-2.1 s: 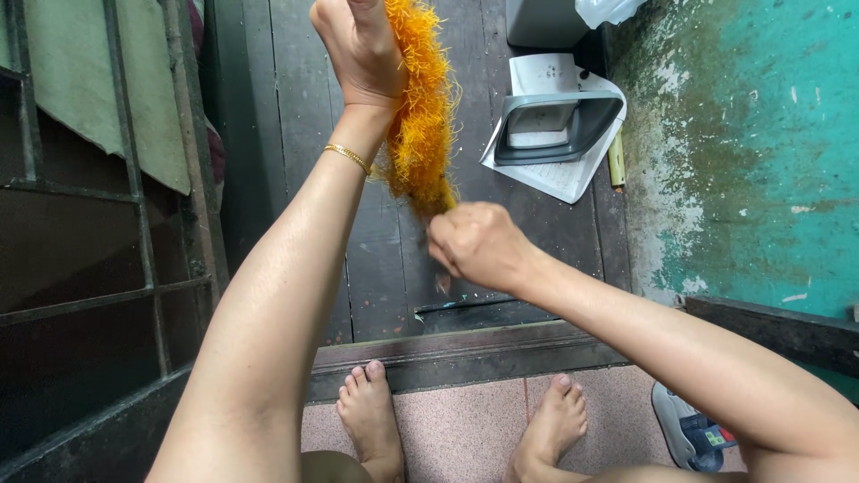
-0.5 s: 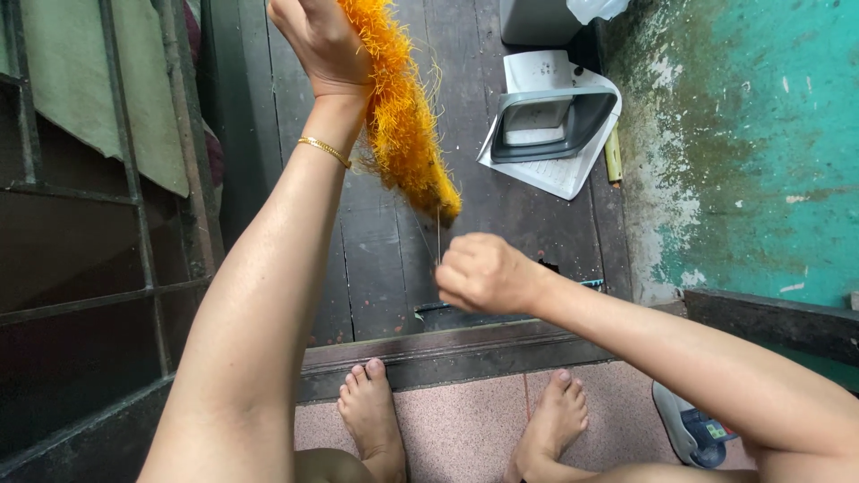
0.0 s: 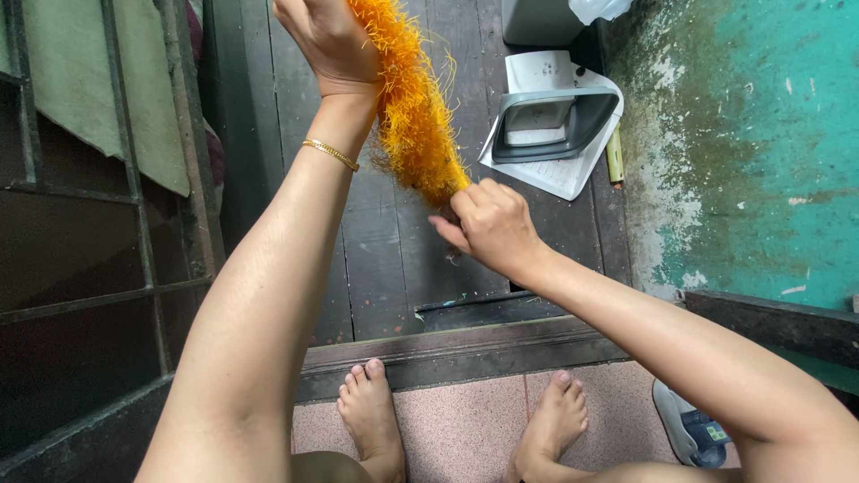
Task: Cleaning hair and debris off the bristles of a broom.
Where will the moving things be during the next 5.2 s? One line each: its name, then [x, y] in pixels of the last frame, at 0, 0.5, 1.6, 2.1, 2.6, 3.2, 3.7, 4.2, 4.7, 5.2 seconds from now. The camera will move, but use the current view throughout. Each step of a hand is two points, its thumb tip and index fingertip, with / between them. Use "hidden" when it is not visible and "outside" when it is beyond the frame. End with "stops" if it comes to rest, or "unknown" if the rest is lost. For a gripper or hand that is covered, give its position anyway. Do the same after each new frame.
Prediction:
yellow broom with orange bristles: hidden hidden hidden hidden [415, 108] [417, 112] [433, 122] [448, 125] [446, 116] [445, 124]
clump of tangled hair and lint: [452, 255] [464, 257] hidden [475, 226] [472, 240] [464, 307] [459, 326] [495, 264] [480, 256] [459, 300]
right hand: [438, 224]/[464, 220] [456, 224]/[469, 219] [461, 320]/[467, 313] [464, 221]/[482, 210] [472, 215]/[487, 215] [452, 275]/[461, 271] [454, 302]/[456, 293] [501, 252]/[499, 246] [491, 230]/[498, 238] [454, 264]/[472, 267]

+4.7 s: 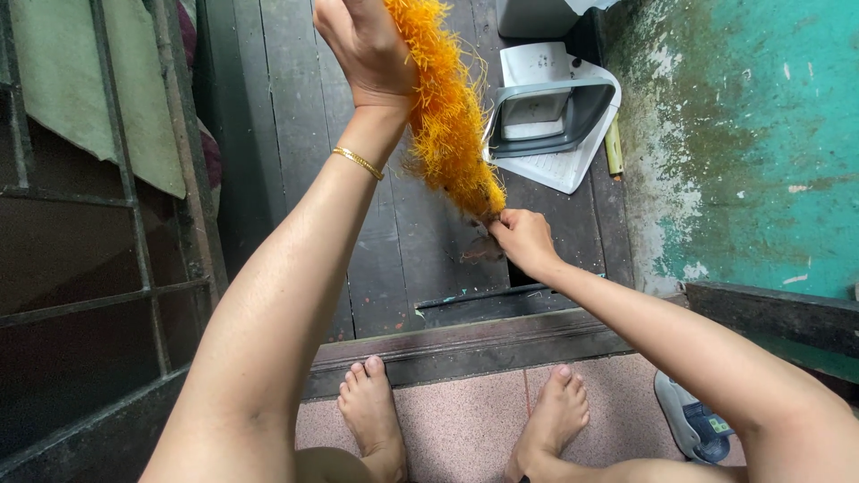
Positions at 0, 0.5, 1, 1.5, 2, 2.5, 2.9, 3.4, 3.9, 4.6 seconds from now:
yellow broom with orange bristles: [443, 107] [442, 115] [419, 131] [443, 155] [409, 231] [459, 205] [462, 213] [471, 217] [491, 219] [492, 228]
clump of tangled hair and lint: [481, 250] [460, 292] [455, 315] [450, 340] [462, 304] [477, 288] [551, 294] [572, 321] [535, 236] [546, 256]
left hand: outside/[363, 11] outside/[397, 6] outside/[555, 12] [603, 136]/[575, 93] [476, 143]/[467, 141] [453, 249]/[466, 204] [465, 213]/[468, 197] [472, 206]/[468, 199] [500, 217]/[496, 208] [487, 216]/[491, 213]
right hand: [491, 223]/[498, 231] [454, 258]/[473, 260] [443, 317]/[459, 311] [440, 315]/[449, 309] [455, 272]/[462, 286] [469, 253]/[471, 269] [530, 254]/[562, 267] [572, 311]/[600, 318] [529, 245]/[539, 217] [559, 270]/[567, 267]

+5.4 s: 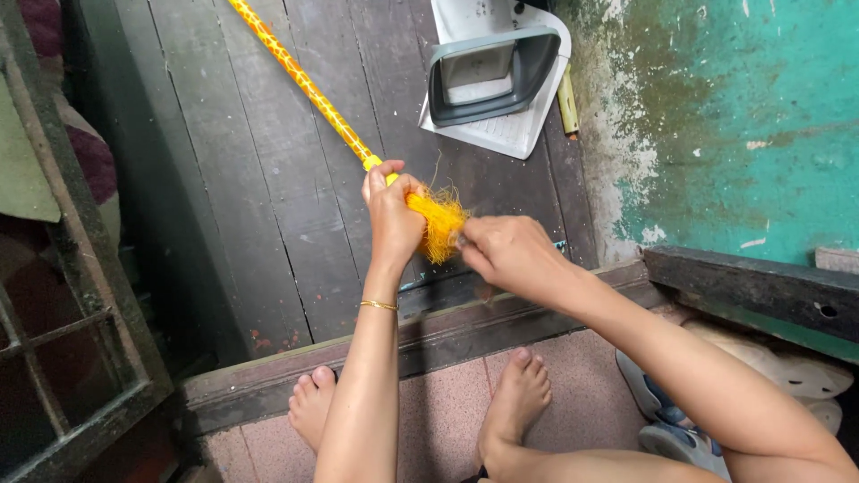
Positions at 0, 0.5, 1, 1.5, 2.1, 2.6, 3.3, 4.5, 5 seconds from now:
yellow broom with orange bristles: [425, 211] [426, 201] [413, 180] [422, 187] [412, 182] [419, 186] [401, 171] [397, 170] [405, 170]
clump of tangled hair and lint: [472, 262] [477, 269] [482, 226] [463, 239] [468, 227] [461, 297] [493, 253] [477, 247] [447, 250]
left hand: [417, 204]/[418, 197] [409, 184]/[413, 180] [405, 171]/[395, 169] [411, 176]/[404, 173] [411, 177]/[398, 177] [405, 167]/[401, 170] [392, 163]/[380, 164] [376, 156]/[368, 157] [389, 158]/[380, 163]
right hand: [460, 243]/[473, 238] [492, 280]/[514, 284] [489, 240]/[489, 218] [461, 239]/[467, 227] [444, 251]/[465, 221] [467, 305]/[474, 300] [489, 232]/[503, 249] [468, 263]/[473, 252] [444, 249]/[452, 243]

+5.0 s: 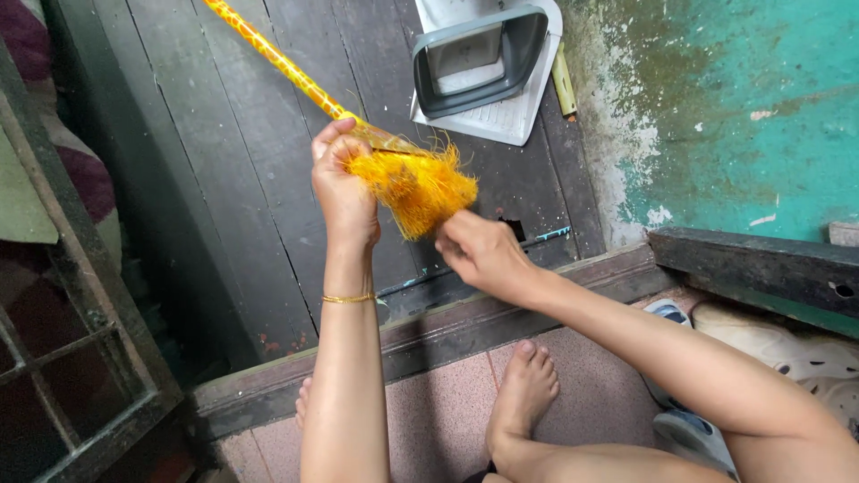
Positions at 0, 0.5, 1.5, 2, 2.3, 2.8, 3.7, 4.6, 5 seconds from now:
yellow broom with orange bristles: [399, 164] [396, 159] [393, 162] [387, 164] [397, 166] [388, 159] [439, 149] [423, 132] [427, 138]
clump of tangled hair and lint: [446, 244] [468, 217] [473, 250] [471, 237] [497, 230] [458, 240] [468, 256] [499, 236] [467, 247]
left hand: [381, 152]/[372, 159] [371, 145]/[363, 154] [359, 147]/[354, 158] [361, 157]/[350, 166] [368, 157]/[361, 168] [361, 146]/[349, 159] [408, 132]/[414, 124] [391, 98]/[392, 88] [401, 109]/[399, 105]
right hand: [443, 243]/[451, 236] [449, 210]/[457, 202] [473, 261]/[474, 254] [489, 259]/[483, 252] [487, 205]/[483, 200] [461, 251]/[466, 242] [454, 253]/[473, 256] [483, 239]/[478, 231] [457, 223]/[479, 230]

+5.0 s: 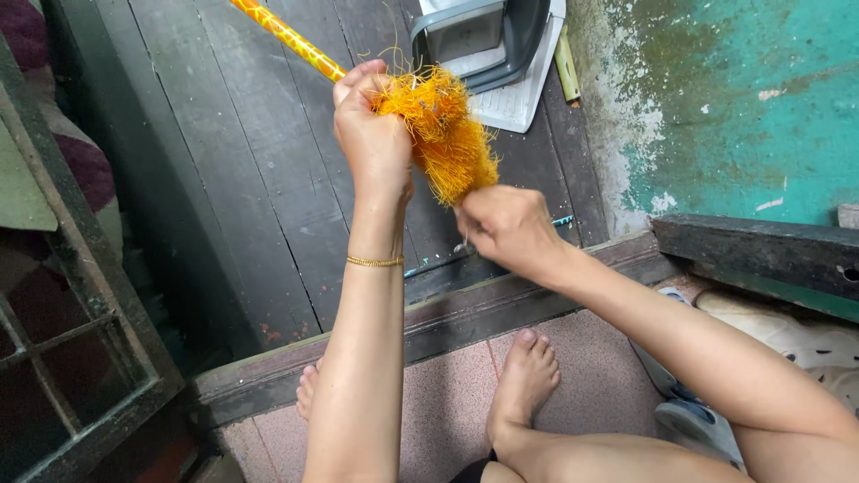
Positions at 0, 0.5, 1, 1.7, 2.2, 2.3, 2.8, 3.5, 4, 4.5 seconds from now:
yellow broom with orange bristles: [427, 123] [395, 118] [405, 125] [380, 119] [381, 127] [370, 125] [374, 117] [430, 115] [471, 112] [441, 121]
clump of tangled hair and lint: [468, 235] [493, 208] [460, 244] [530, 164] [490, 184] [495, 207] [521, 218] [570, 167] [525, 220] [553, 219]
left hand: [399, 94]/[397, 90] [370, 86]/[361, 75] [383, 91]/[375, 83] [315, 81]/[319, 61] [338, 100]/[338, 100] [309, 90]/[314, 74] [312, 90]/[317, 74] [393, 81]/[387, 76] [442, 97]/[432, 72] [419, 97]/[409, 92]
right hand: [458, 211]/[480, 217] [481, 219]/[497, 216] [458, 225]/[472, 226] [519, 164]/[529, 158] [477, 177]/[483, 169] [488, 197]/[498, 191] [496, 200]/[495, 205] [558, 143]/[562, 145] [534, 176]/[544, 199] [555, 189]/[558, 207]

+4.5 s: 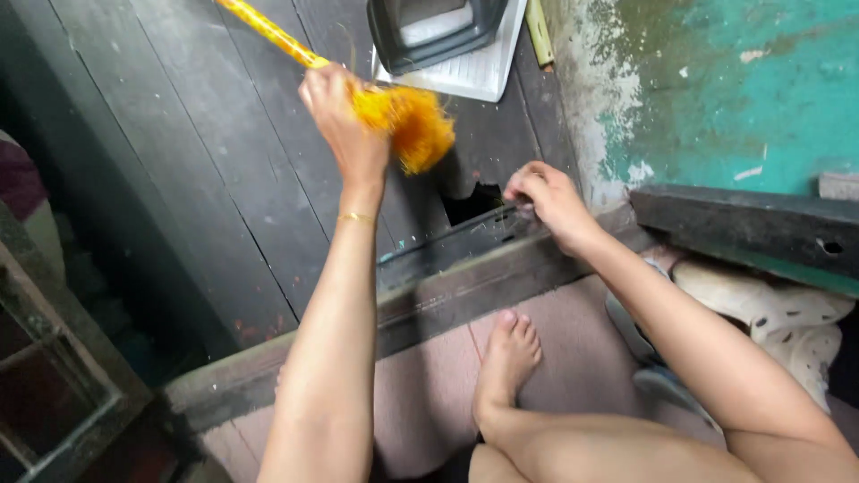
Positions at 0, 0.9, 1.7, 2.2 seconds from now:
yellow broom with orange bristles: [393, 118] [364, 156] [381, 210] [460, 213]
clump of tangled hair and lint: [517, 212] [464, 206] [464, 206] hidden
left hand: [366, 94]/[355, 89] [337, 140]/[331, 138] [399, 227]/[376, 219] [470, 275]/[465, 261]
right hand: [519, 180]/[524, 197] [503, 212]/[501, 194] [366, 160]/[377, 168] [362, 173]/[386, 155]

